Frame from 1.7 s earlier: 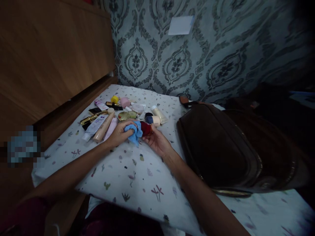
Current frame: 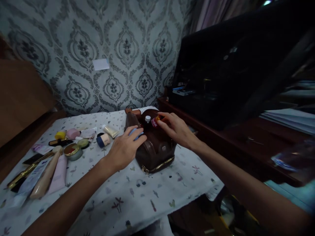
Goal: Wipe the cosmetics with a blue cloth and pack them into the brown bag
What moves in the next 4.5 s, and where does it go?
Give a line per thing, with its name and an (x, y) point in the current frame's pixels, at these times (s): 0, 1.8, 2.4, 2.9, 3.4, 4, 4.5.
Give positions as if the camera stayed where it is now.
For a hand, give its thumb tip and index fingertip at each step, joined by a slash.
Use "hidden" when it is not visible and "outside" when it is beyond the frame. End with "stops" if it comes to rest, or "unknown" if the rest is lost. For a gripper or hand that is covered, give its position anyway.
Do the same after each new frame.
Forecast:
red bottle with gold cap: (157, 121) hidden (144, 135) (143, 134) (144, 135) (143, 135) (146, 134)
right hand: (158, 122)/(156, 114) (146, 136)/(145, 134) (145, 140)/(146, 135) (141, 140)/(145, 134) (145, 144)/(147, 135) (143, 142)/(145, 137) (151, 113)/(151, 121)

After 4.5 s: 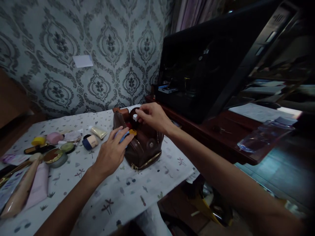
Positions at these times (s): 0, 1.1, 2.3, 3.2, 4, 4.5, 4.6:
blue cloth: (123, 136) (120, 150) (86, 161) (75, 145) (72, 151) (79, 166) (80, 167)
round jar with pink lid: (73, 136) (73, 136) (73, 136) (77, 135) (77, 136) (89, 155) (90, 155)
left hand: (120, 144)/(133, 136) (116, 150)/(123, 136) (79, 160)/(85, 155) (78, 139)/(75, 131) (81, 142)/(77, 131) (80, 154)/(80, 148) (79, 155)/(78, 149)
right hand: (136, 111)/(137, 119) (119, 136)/(118, 128) (87, 161)/(82, 158) (90, 162)/(85, 159) (91, 150)/(89, 152) (89, 150)/(91, 155) (89, 150)/(90, 154)

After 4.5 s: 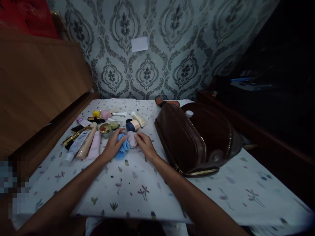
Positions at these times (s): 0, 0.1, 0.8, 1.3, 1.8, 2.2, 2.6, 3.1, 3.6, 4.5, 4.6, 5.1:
round jar with pink lid: (131, 139) (132, 139) (130, 142) (127, 141) (129, 138) (128, 141) (129, 141) (130, 139) (132, 142) (131, 139) (129, 141) (126, 146)
left hand: (126, 136)/(125, 130) (125, 136)/(123, 130) (124, 140)/(126, 136) (122, 137)/(125, 135) (122, 136)/(123, 136) (122, 137)/(125, 134) (124, 137)/(127, 133) (122, 134)/(127, 131) (124, 138)/(128, 134) (123, 138)/(124, 135) stops
right hand: (134, 135)/(134, 140) (134, 135)/(133, 139) (129, 146)/(126, 137) (128, 144)/(126, 137) (132, 137)/(134, 135) (129, 142)/(130, 135) (131, 138)/(133, 136) (130, 140)/(134, 136) (132, 144)/(131, 136) (126, 147)/(132, 131) (125, 150)/(130, 131) (125, 153)/(127, 132)

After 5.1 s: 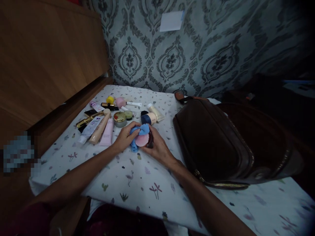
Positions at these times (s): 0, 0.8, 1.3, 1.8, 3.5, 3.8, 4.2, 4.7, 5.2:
blue cloth: (138, 134) (135, 133) (135, 132) (138, 129) (145, 128) (143, 131) (142, 133) stops
left hand: (140, 130)/(141, 128) (139, 127)/(139, 127) (138, 126)/(140, 123) (150, 146)/(148, 124) (155, 150)/(151, 129) (153, 154)/(151, 127) (148, 150)/(151, 128) (149, 145)/(148, 127) (146, 148)/(148, 129)
right hand: (139, 146)/(144, 124) (140, 143)/(142, 126) (141, 142)/(144, 128) (157, 127)/(148, 126) unknown

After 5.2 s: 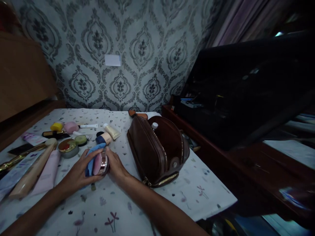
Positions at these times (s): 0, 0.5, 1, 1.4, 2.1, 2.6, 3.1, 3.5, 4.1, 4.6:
blue cloth: (92, 158) (92, 159) (92, 159) (93, 152) (135, 138) (143, 149) (138, 149) (137, 150) (136, 150) (140, 147)
round jar with pink lid: (101, 163) (101, 163) (102, 161) (104, 155) (151, 135) (161, 133) (159, 140) hidden hidden hidden
left hand: (100, 172)/(100, 150) (101, 172)/(102, 150) (102, 168)/(101, 148) (103, 163)/(102, 143) (152, 151)/(143, 118) (158, 147)/(154, 130) (144, 152)/(145, 147) (144, 151)/(145, 147) (144, 151)/(145, 147) (147, 152)/(150, 142)

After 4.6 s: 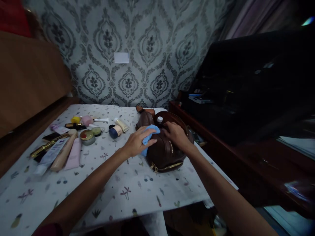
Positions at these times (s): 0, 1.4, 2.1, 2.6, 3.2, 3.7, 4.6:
blue cloth: (149, 136) (108, 140) (92, 133) (90, 121) (100, 124) (108, 133) (105, 130)
pink egg-shaped cosmetic: (87, 121) (87, 121) (87, 121) hidden hidden hidden (109, 134)
left hand: (155, 140)/(157, 133) (105, 139)/(109, 135) (85, 131)/(87, 126) (87, 121)/(86, 116) (93, 123)/(98, 116) (103, 139)/(111, 132) (105, 129)/(106, 128)
right hand: (163, 129)/(163, 127) (115, 142)/(115, 131) (115, 146)/(113, 132) (115, 146)/(114, 133) (113, 147)/(111, 134) (114, 146)/(113, 133) (116, 144)/(114, 133)

